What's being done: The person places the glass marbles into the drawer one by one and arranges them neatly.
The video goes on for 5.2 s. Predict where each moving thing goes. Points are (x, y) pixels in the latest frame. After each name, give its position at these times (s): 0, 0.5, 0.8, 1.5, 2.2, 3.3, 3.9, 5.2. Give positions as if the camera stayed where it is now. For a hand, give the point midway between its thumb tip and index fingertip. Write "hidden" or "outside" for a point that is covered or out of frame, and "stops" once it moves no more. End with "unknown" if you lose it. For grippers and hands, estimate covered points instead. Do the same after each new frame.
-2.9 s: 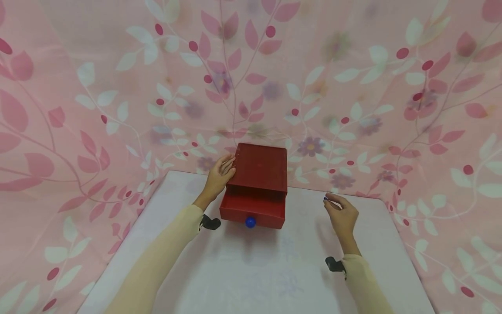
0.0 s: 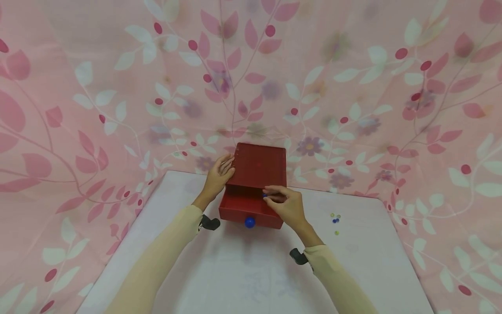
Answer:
blue glass marble: (265, 195) (263, 200) (263, 202) (262, 206) (263, 207) hidden hidden hidden
right hand: (263, 195) (260, 201) (259, 203) (258, 207) (258, 208) (258, 204) (258, 204) (309, 193)

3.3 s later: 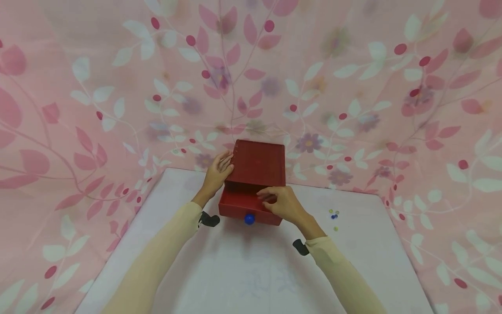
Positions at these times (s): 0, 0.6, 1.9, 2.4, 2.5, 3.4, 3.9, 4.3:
right hand: (258, 200) (257, 201) (309, 189) (335, 192) (337, 195) (334, 213) (333, 215) (332, 218)

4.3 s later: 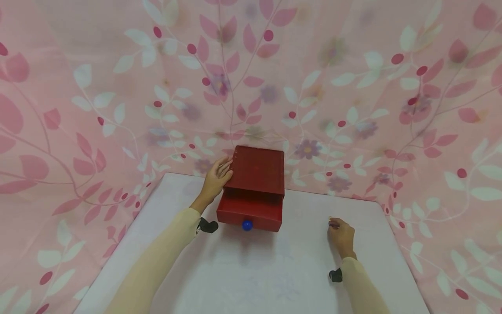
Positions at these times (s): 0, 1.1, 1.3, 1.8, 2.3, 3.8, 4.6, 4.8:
blue glass marble: (331, 225) (332, 220) (332, 215) (327, 207) (322, 202) (286, 194) (269, 200) (266, 201)
right hand: (330, 224) (333, 221) (332, 216) (327, 208) (322, 202) (286, 195) (267, 201) (264, 202)

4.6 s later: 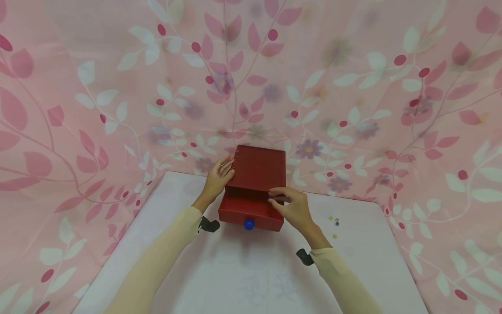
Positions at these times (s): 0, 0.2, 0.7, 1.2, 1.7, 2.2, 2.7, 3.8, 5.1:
blue glass marble: (271, 197) (267, 198) (266, 201) (265, 203) (265, 206) (265, 208) (265, 208) hidden hidden
right hand: (268, 198) (265, 200) (263, 202) (261, 205) stops

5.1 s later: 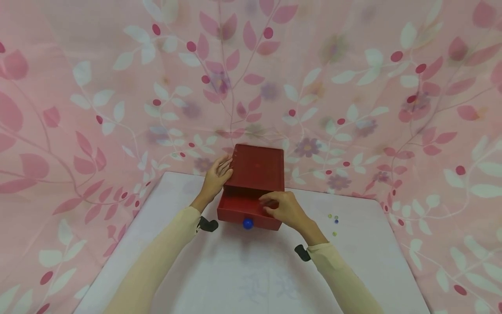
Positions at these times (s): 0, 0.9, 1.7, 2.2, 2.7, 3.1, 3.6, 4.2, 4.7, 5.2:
dark blue glass marble: (336, 222) (336, 222) (336, 222) (336, 221) (335, 221) (335, 221) (336, 222) (338, 222) (342, 218) (334, 207)
right hand: (260, 206) (296, 186) (337, 199) (337, 213) (338, 216) (337, 220) (338, 222) (339, 224) (342, 219) (333, 208)

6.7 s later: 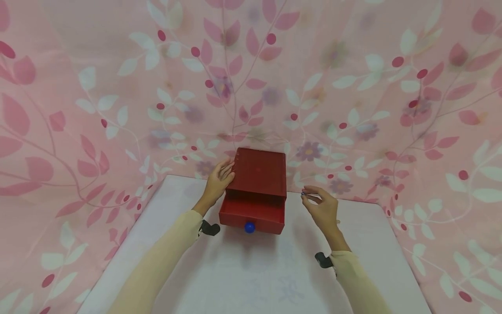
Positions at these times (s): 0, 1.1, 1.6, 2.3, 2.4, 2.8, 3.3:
dark blue glass marble: (303, 194) (271, 194) (263, 195) (259, 201) (258, 202) (258, 206) (260, 211)
right hand: (303, 193) (270, 195) (260, 197) (256, 202) (256, 203) (255, 208) (256, 212)

